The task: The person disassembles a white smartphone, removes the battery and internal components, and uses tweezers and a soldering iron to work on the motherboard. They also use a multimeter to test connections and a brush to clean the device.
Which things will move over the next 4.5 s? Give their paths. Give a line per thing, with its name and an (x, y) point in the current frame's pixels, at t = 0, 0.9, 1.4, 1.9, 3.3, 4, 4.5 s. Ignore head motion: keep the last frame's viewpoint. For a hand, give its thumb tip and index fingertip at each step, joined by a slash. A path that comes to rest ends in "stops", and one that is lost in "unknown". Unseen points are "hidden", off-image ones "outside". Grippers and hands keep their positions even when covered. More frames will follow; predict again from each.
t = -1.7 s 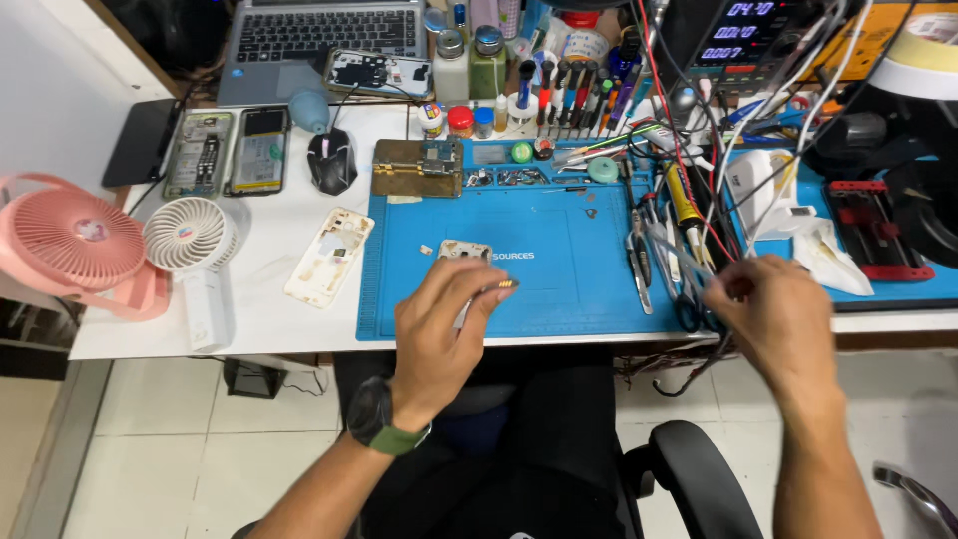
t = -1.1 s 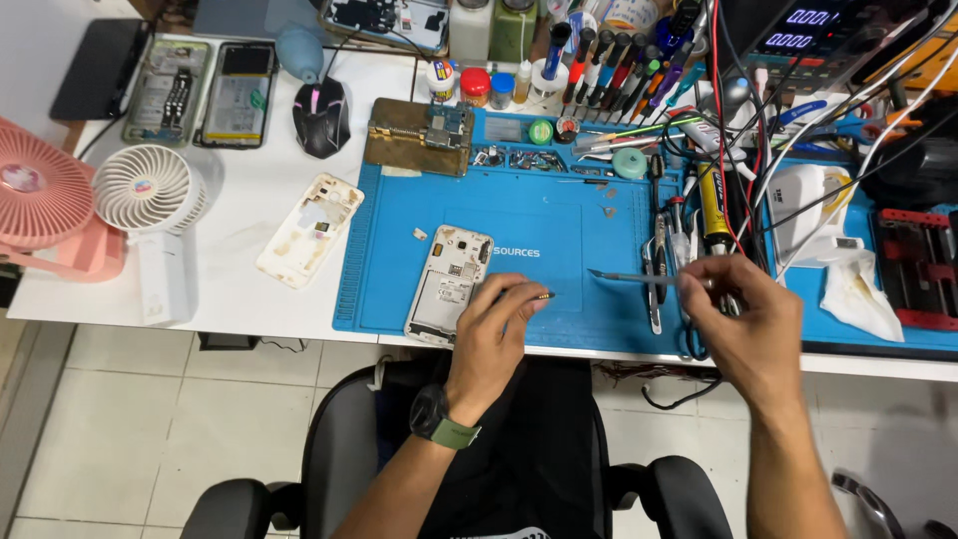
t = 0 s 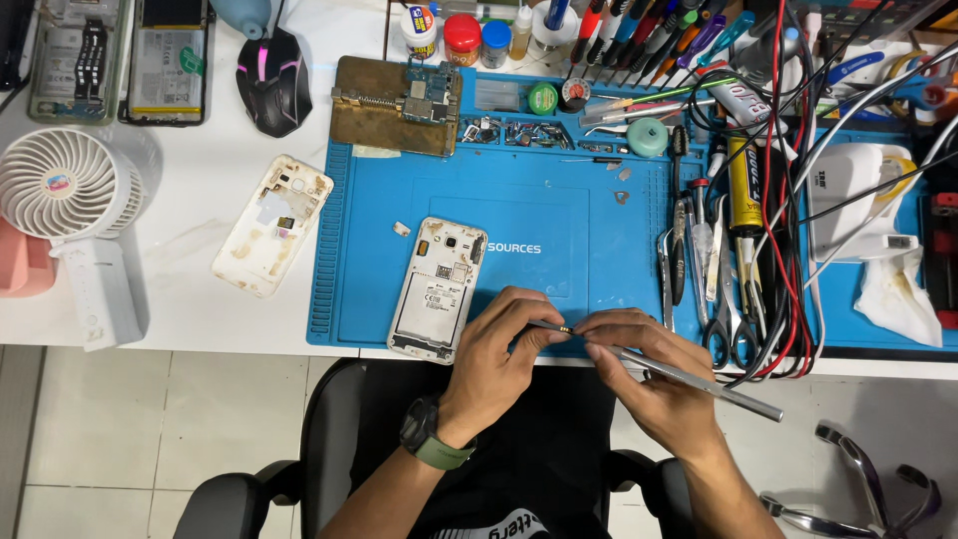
silver metal craft knife: (681, 376) (671, 402) (674, 404) (678, 408) (675, 431) (680, 420) (682, 242)
right hand: (590, 362)/(589, 352) (587, 372)/(586, 362) (587, 376)/(586, 366) (587, 374)/(586, 364) (590, 382)/(589, 369) (590, 375)/(589, 361) (665, 297)/(687, 274)

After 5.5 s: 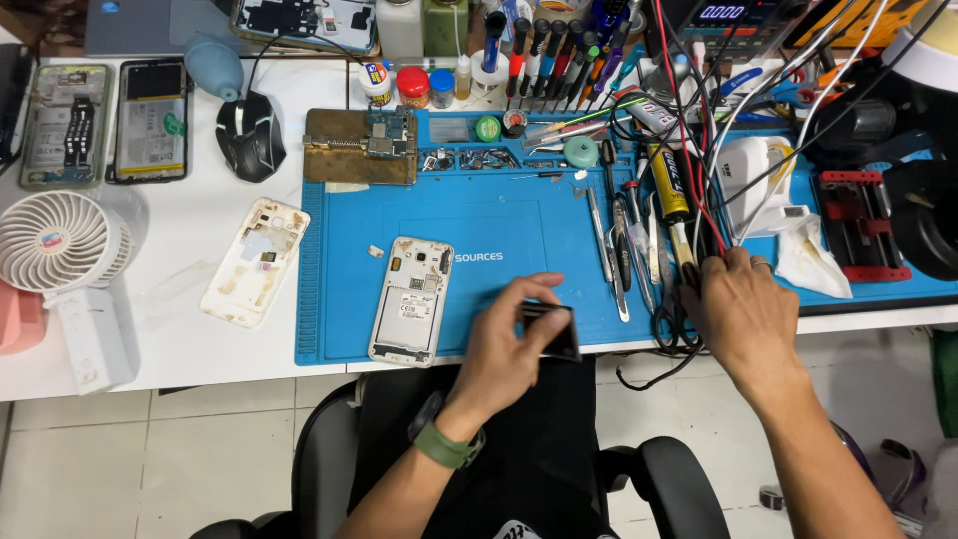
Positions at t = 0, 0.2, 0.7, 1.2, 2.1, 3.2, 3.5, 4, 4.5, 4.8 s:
black phone battery: (551, 331) (609, 334) (591, 330) (507, 307) (515, 322) (518, 325) stops
long wooden stick tool with black end: hidden (695, 276) (811, 325) (682, 285) (681, 276) (650, 374) (649, 370) (644, 378) stops
left hand: (565, 320)/(559, 317) (628, 324)/(615, 325) (610, 319)/(599, 318) (531, 317)/(525, 311) (537, 333)/(529, 331) (534, 334)/(534, 334) (535, 336)/(535, 334) (518, 335)/(530, 334) stops
right hand: (684, 297)/(718, 292) (687, 299)/(709, 296) (880, 361)/(880, 358) (734, 283)/(732, 276) (672, 282)/(642, 276) (553, 357)/(562, 345) (554, 350)/(564, 343) (560, 358)/(559, 348) stops

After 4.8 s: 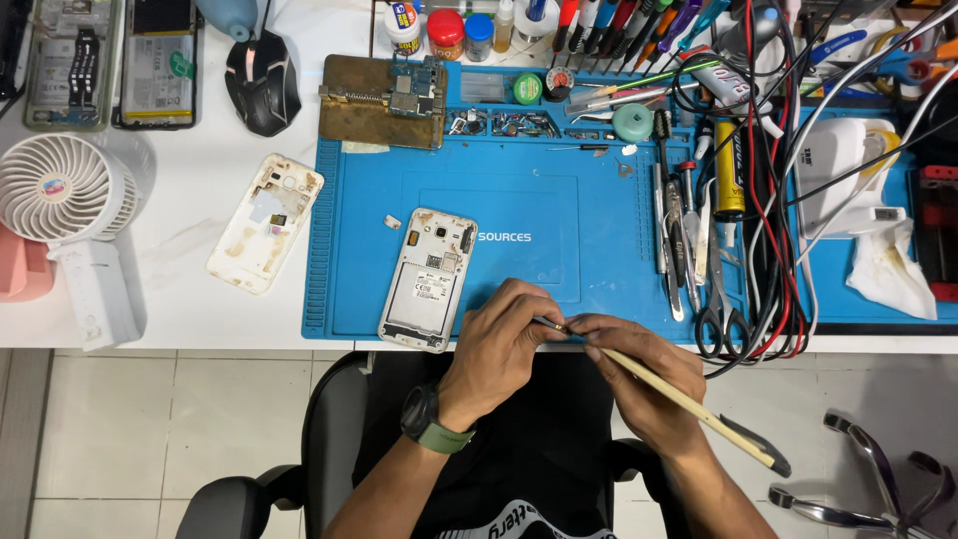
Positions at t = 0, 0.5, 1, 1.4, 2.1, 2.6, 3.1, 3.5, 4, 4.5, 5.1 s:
right hand: (592, 364)/(592, 354) (593, 361)/(594, 352) (588, 357)/(584, 352) (588, 352)/(582, 350) (585, 350)/(590, 346) (580, 348)/(584, 344) (581, 344)/(586, 343) (579, 350)/(583, 349) (579, 350)/(584, 348) (577, 353)/(582, 349) (585, 352)/(579, 354)

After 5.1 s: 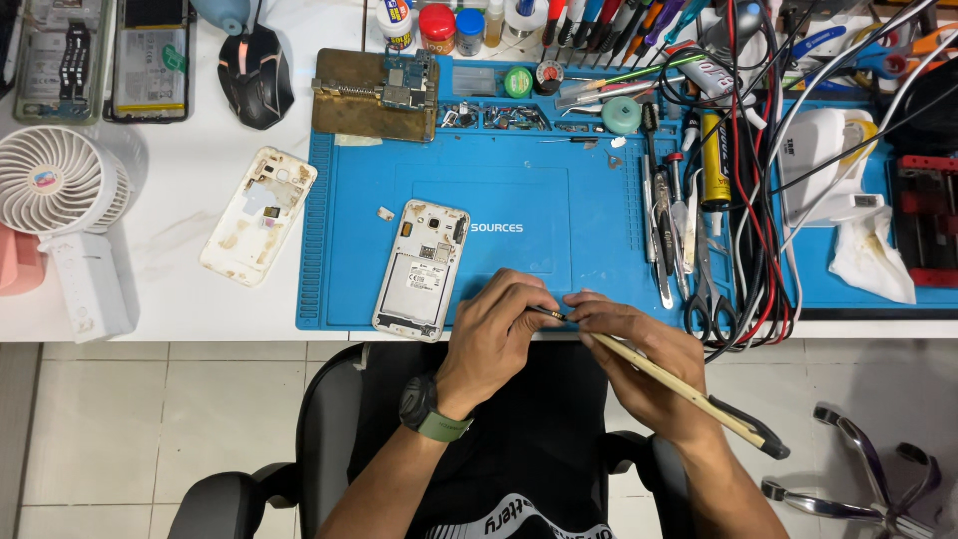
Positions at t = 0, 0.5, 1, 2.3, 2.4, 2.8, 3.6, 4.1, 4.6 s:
long wooden stick tool with black end: (684, 389) (690, 376) (698, 344) (685, 381) (686, 393) (684, 388) (675, 405) (689, 367) (686, 375)

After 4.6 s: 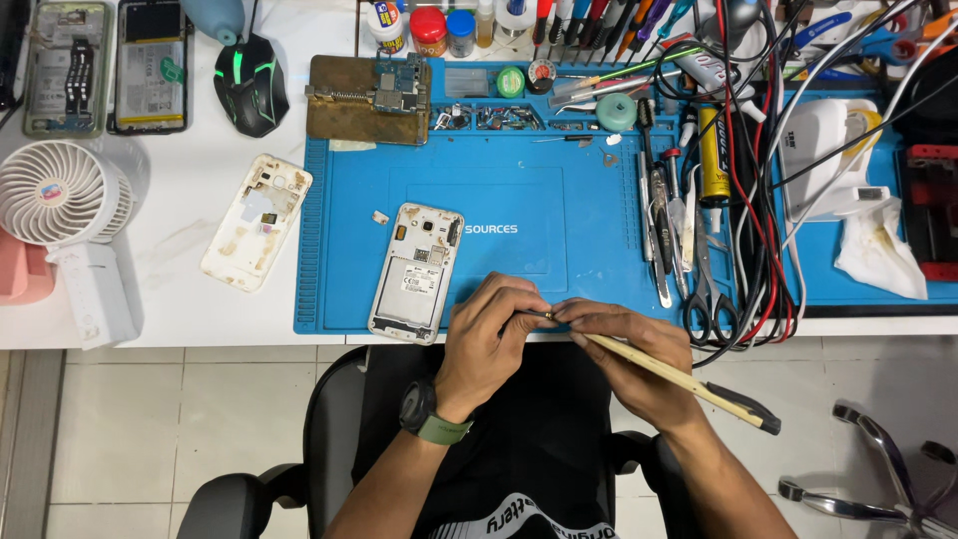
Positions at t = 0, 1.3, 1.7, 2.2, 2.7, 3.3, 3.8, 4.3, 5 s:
black phone battery: (531, 313) (533, 310) (532, 311) (531, 321) (474, 401) (363, 513) (311, 532) (202, 449) (124, 365)
long wooden stick tool with black end: (677, 377) (677, 370) (679, 378) (679, 384) (695, 521) outside outside outside (239, 512)
left hand: (549, 314)/(548, 319) (548, 314)/(543, 317) (548, 312)/(544, 316) (545, 325)/(543, 327) (507, 400)/(469, 394) (398, 498)/(338, 526) (358, 514)/outside (243, 440)/(183, 440) (147, 358)/(99, 354)
right hand: (564, 338)/(566, 336) (566, 333)/(569, 329) (566, 335)/(568, 332) (562, 344)/(566, 341) (551, 459)/(548, 443) outside outside (304, 529)/(315, 483) (181, 422)/(169, 413)

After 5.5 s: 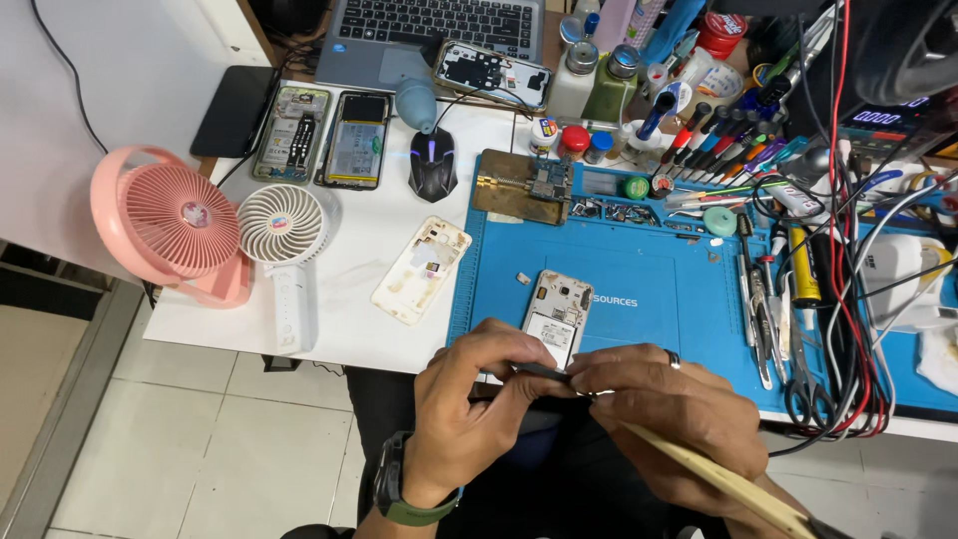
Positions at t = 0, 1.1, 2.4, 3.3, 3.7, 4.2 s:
black phone battery: (539, 373) (605, 373) (592, 374) (631, 399) (648, 410) (610, 378)
long wooden stick tool with black end: (726, 482) (930, 471) (878, 479) (876, 302) (864, 289) (864, 289)
small black cleaning brush: (745, 249) (745, 249) (745, 249) (745, 249) (748, 245) (799, 246)
left hand: (558, 377)/(541, 363) (622, 379)/(614, 361) (623, 387)/(596, 364) outside (680, 430)/(664, 409) (628, 390)/(622, 375)
right hand: (608, 429)/(608, 412) (678, 405)/(680, 405) (676, 426)/(674, 421) (840, 347)/(874, 331) (754, 275)/(770, 275) (788, 285)/(799, 275)

